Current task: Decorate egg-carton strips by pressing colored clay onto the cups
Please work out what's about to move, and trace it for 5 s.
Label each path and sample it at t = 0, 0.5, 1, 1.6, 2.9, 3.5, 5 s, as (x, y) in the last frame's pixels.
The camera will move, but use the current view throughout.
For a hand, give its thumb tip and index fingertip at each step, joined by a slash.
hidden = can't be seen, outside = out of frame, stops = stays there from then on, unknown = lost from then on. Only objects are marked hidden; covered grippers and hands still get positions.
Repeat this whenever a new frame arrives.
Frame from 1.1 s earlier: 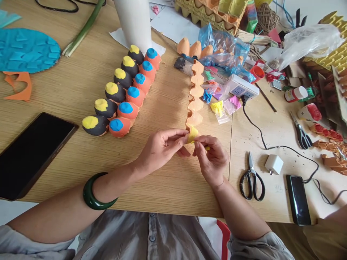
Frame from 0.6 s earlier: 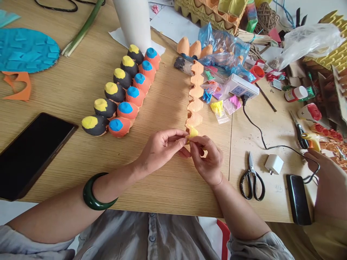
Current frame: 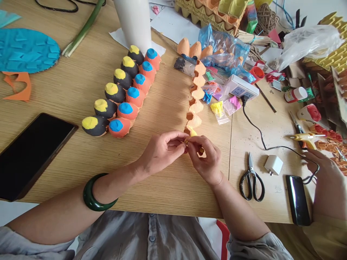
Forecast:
left hand: (189, 145)/(192, 140) (190, 145)/(191, 142) (194, 145)/(192, 142) (194, 142)/(189, 139) (193, 137)/(191, 144) (190, 135)/(189, 145) (191, 144)/(190, 145)
right hand: (189, 143)/(187, 143) (189, 143)/(187, 141) (192, 144)/(187, 137) (195, 133)/(192, 131) (192, 136)/(190, 134) (190, 136)/(189, 134) (193, 134)/(191, 133)

